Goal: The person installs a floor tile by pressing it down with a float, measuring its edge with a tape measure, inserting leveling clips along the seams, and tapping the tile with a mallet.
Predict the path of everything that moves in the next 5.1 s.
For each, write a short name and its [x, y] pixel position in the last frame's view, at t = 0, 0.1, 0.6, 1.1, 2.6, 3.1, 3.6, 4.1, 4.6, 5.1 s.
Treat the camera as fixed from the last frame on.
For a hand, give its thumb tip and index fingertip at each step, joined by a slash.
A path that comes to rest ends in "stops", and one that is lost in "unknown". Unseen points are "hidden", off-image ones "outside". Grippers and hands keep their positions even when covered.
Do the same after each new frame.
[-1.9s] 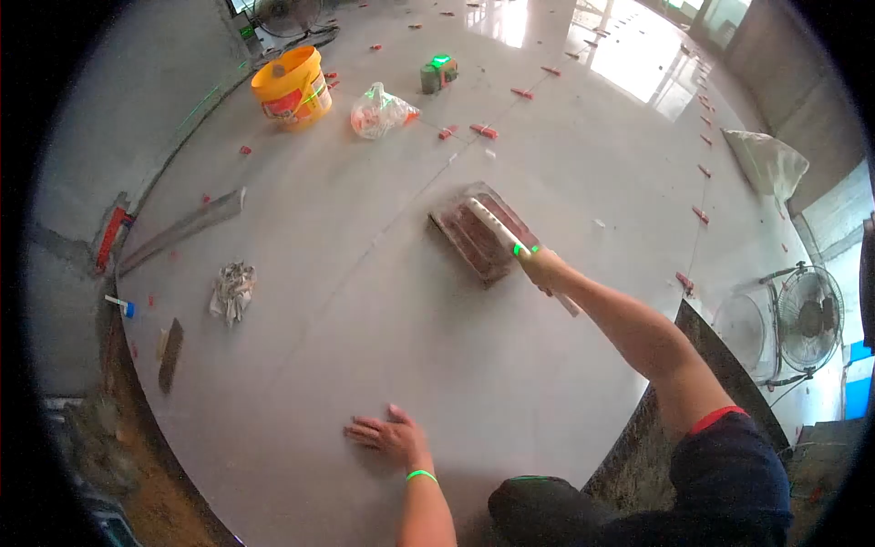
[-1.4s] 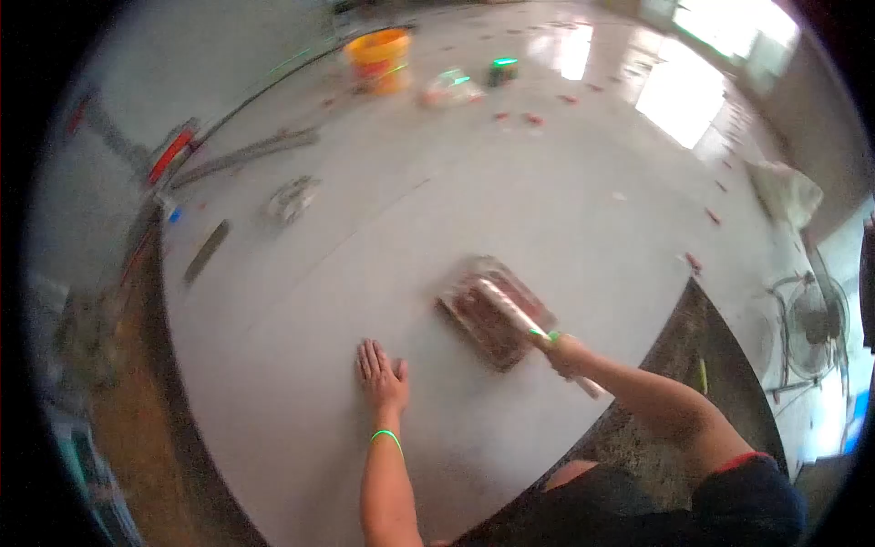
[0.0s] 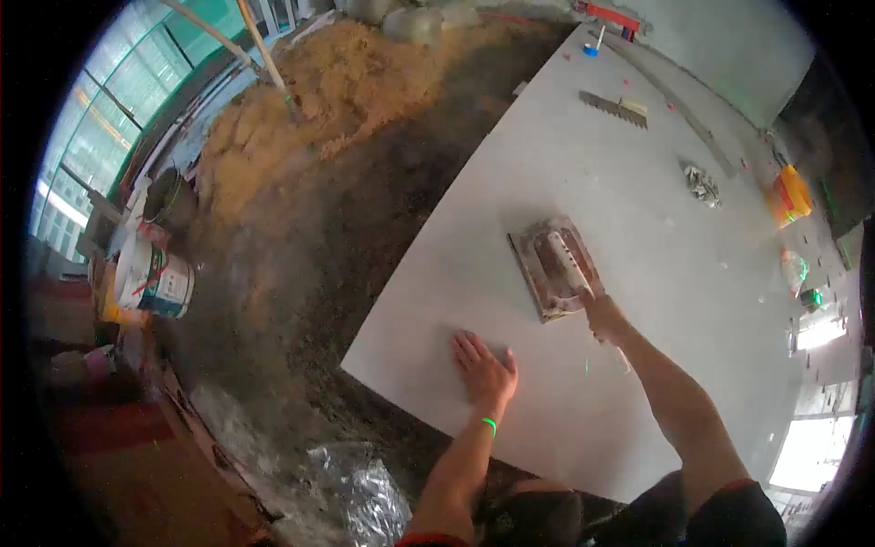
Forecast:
rectangular tile-beating float with metal handle: [558, 268] [562, 283] [487, 239] [448, 270] [591, 283] stops
left hand: [507, 349]/[468, 334] [501, 351]/[464, 334] [421, 366]/[383, 356] [427, 358]/[390, 350] unknown
right hand: [580, 292]/[580, 279] [588, 313]/[589, 308] [573, 296]/[569, 312] [520, 273]/[542, 315] unknown

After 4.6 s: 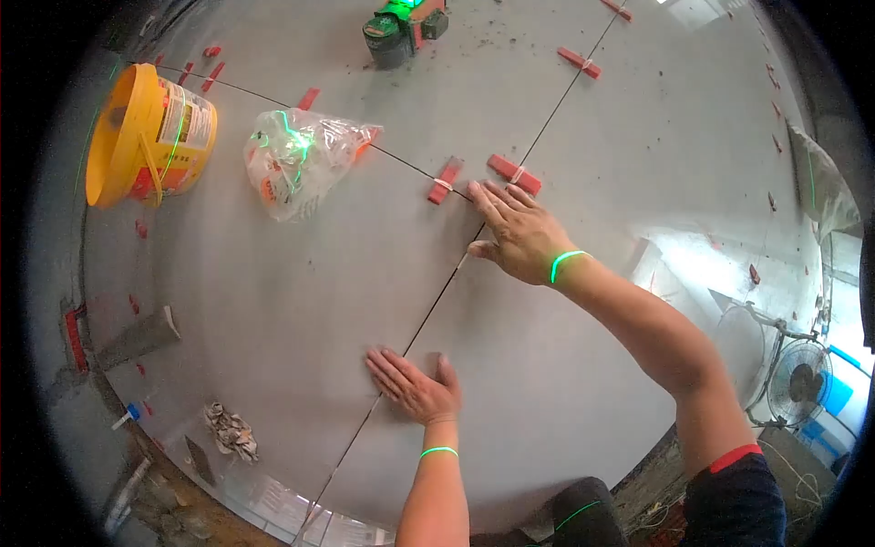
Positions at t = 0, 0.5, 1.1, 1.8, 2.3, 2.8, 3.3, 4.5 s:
rectangular tile-beating float with metal handle: outside outside outside outside outside outside outside [500, 458]
right hand: [475, 257]/[474, 197] [499, 256]/[504, 197] [510, 243]/[510, 191] [573, 199]/[577, 154] [497, 193]/[531, 124] [561, 411]/[568, 377] [570, 433]/[573, 415] [530, 538]/[529, 529]

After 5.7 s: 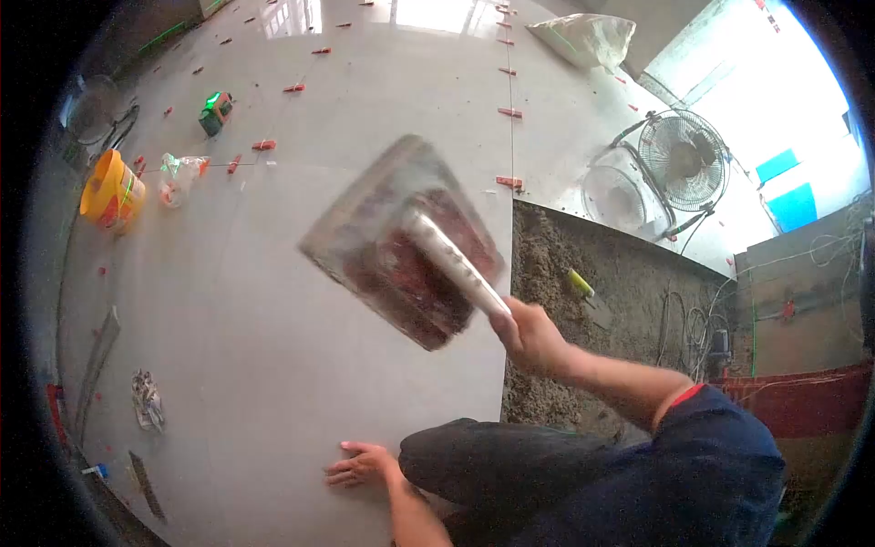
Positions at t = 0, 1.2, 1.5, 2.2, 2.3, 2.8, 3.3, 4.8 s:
rectangular tile-beating float with metal handle: [414, 246] [243, 275] [259, 276] [293, 309] [347, 285] [416, 276] [370, 442] [280, 544]
left hand: [342, 445]/[325, 472] [301, 429]/[282, 457] [301, 426]/[281, 454] [293, 421]/[275, 449] [295, 421]/[277, 449] [289, 415]/[270, 443] [366, 545]/outside unknown
right hand: [477, 308]/[477, 317] [273, 253]/[292, 274] [312, 280]/[321, 268] [356, 314]/[379, 325] [441, 333]/[444, 337] [467, 321]/[470, 329] [403, 410]/[424, 413] [304, 527]/[321, 513]

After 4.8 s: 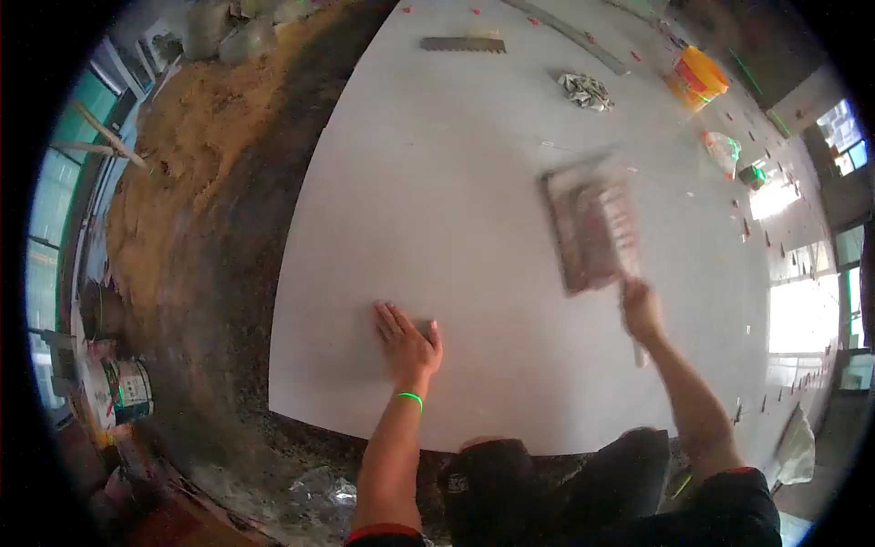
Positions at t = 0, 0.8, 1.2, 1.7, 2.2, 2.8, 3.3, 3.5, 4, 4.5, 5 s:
rectangular tile-beating float with metal handle: [593, 226] [519, 248] [509, 246] [394, 295] [303, 298] [344, 320] [393, 227] [334, 120] [320, 95] [322, 83] [382, 245]
right hand: [627, 266]/[629, 287] [545, 272]/[546, 285] [589, 310]/[591, 315] [481, 321]/[488, 328] [370, 323]/[403, 339] [386, 323]/[392, 321] [429, 230]/[442, 249] [398, 150]/[418, 175] [366, 116]/[396, 144] [376, 108]/[394, 132] [403, 248]/[410, 252]

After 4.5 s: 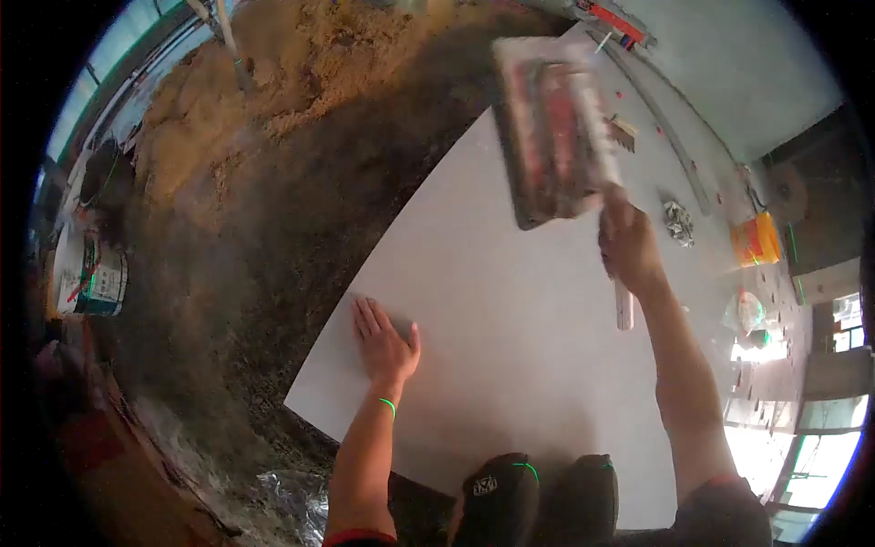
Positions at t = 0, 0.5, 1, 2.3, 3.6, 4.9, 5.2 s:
rectangular tile-beating float with metal handle: [554, 133] [491, 301] [445, 282] [525, 226] [688, 394] [666, 470] [722, 498]
left hand: [411, 324]/[370, 303] [394, 377]/[354, 359] [372, 397]/[333, 390] [411, 311]/[374, 287] [513, 337]/[489, 310] [546, 384]/[530, 365] [609, 439]/[600, 421]
right hand: [595, 203]/[595, 235] [516, 317]/[511, 318] [494, 371]/[500, 377] [568, 269]/[560, 274] [684, 441]/[677, 436] [657, 488]/[635, 501] [696, 540]/[679, 542]

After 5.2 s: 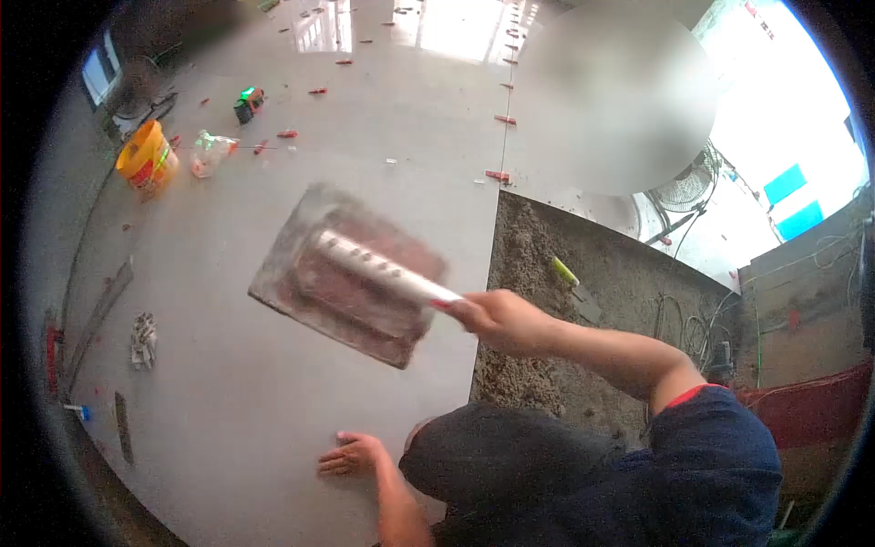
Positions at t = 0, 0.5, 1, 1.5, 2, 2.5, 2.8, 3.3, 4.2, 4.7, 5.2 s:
rectangular tile-beating float with metal handle: [355, 273] [363, 163] [280, 257] [318, 165] [230, 152] [277, 137] [245, 165] [226, 178] [291, 414] [234, 426] [224, 442]
left hand: [336, 434]/[318, 460] [322, 412]/[303, 439] [305, 408]/[286, 437] [307, 407]/[289, 436] [296, 400]/[278, 431] [291, 398]/[270, 427] [290, 396]/[269, 425] [290, 395]/[270, 423] [309, 508]/[289, 526] [306, 509]/[289, 528] unknown
right hand: [450, 315]/[460, 332] [419, 198]/[432, 230] [298, 269]/[316, 287] [352, 220]/[362, 234] [276, 189]/[289, 208] [306, 170]/[324, 192] [275, 147]/[298, 164] [267, 171]/[279, 183] [312, 401]/[320, 385] [235, 405]/[252, 398] [225, 423]/[246, 418]

